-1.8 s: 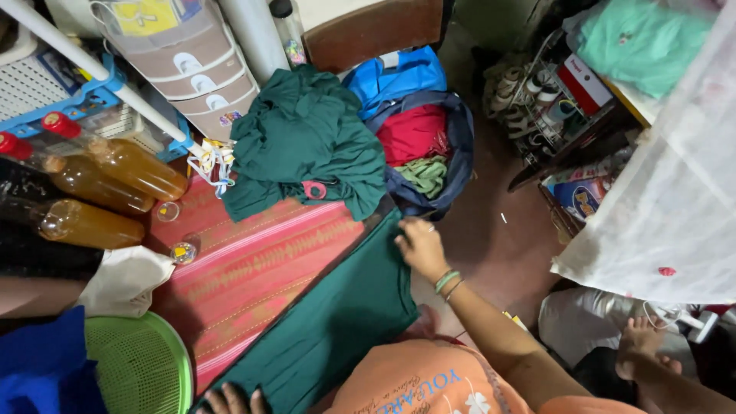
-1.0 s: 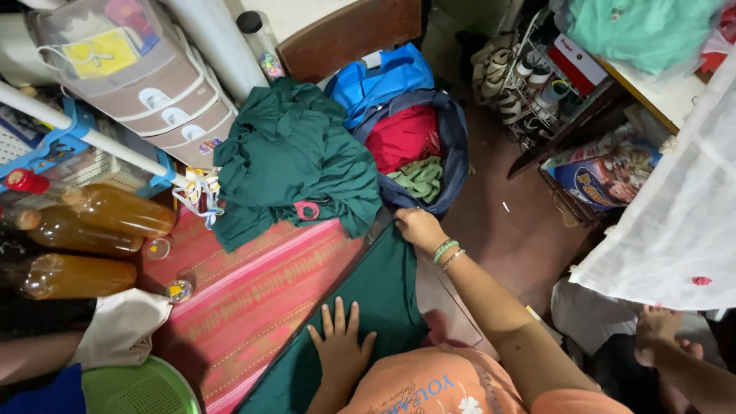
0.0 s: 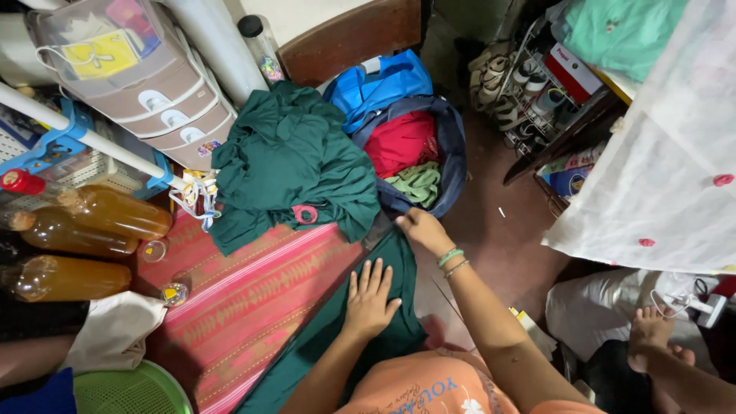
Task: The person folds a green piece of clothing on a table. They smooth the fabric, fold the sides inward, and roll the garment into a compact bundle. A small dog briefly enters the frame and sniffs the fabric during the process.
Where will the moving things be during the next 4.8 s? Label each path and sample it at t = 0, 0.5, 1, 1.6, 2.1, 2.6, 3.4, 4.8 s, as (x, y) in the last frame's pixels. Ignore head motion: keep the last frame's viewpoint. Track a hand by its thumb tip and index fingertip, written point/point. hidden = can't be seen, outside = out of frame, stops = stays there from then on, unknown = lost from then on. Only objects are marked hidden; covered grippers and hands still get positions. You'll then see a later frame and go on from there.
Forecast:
dark green folded garment: (339, 328) (335, 334) (335, 333) (335, 334) (335, 334) (336, 328) (378, 323) (375, 314)
left hand: (401, 300)/(390, 267) (406, 297)/(400, 264) (405, 298)/(400, 264) (406, 298)/(401, 265) (405, 292)/(399, 265) (391, 241)/(388, 241) (385, 245)/(384, 238) (383, 236)/(385, 227)
right hand: (397, 221)/(407, 223) (400, 230)/(404, 229) (397, 227)/(398, 226) (393, 233)/(392, 226) (395, 231)/(393, 231) (392, 238)/(395, 238) (396, 235)/(392, 229) (392, 237)/(389, 222)

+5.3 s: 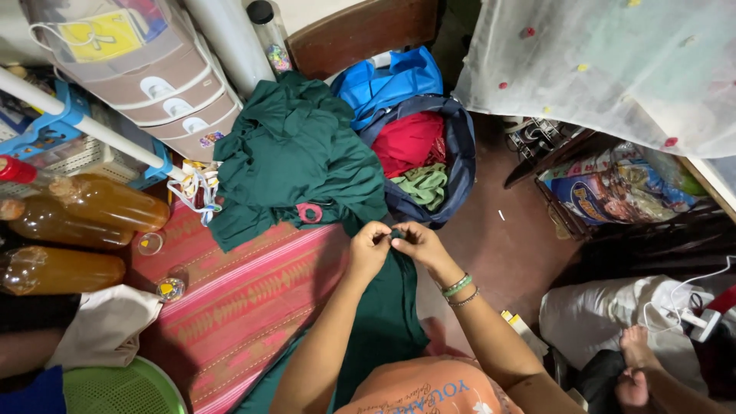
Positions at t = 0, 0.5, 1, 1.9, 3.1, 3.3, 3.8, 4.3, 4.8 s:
dark green folded garment: (374, 324) (346, 345) (330, 359) (281, 382) (293, 357) (283, 374) (290, 373) (292, 352) (323, 363)
left hand: (388, 236)/(390, 230) (345, 288)/(340, 280) (259, 399)/(250, 398) outside (299, 389)/(261, 375) (326, 356)/(298, 332) (333, 291)/(315, 271) (338, 280)/(318, 255) (326, 374)/(295, 355)
right hand: (390, 240)/(389, 227) (393, 225)/(398, 224) (394, 213)/(397, 208) (321, 219)/(318, 211) (348, 253)/(346, 252) (360, 312)/(369, 296) (371, 327)/(371, 301) (375, 321)/(370, 291) (416, 324)/(395, 287)

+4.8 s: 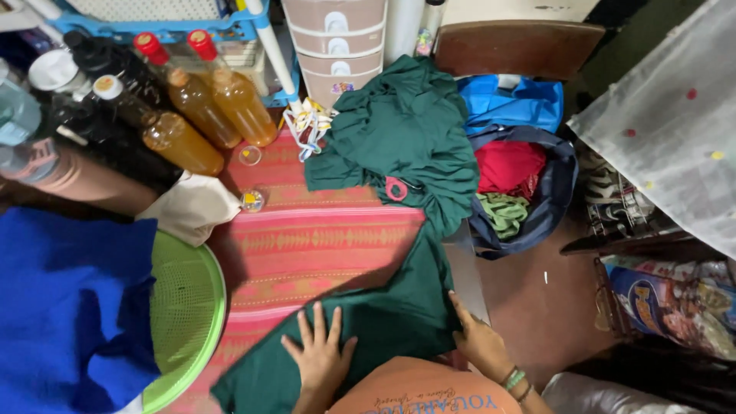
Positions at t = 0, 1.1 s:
left hand: (356, 339)/(338, 308) (322, 329)/(292, 309)
right hand: (459, 334)/(452, 291) (437, 284)/(451, 255)

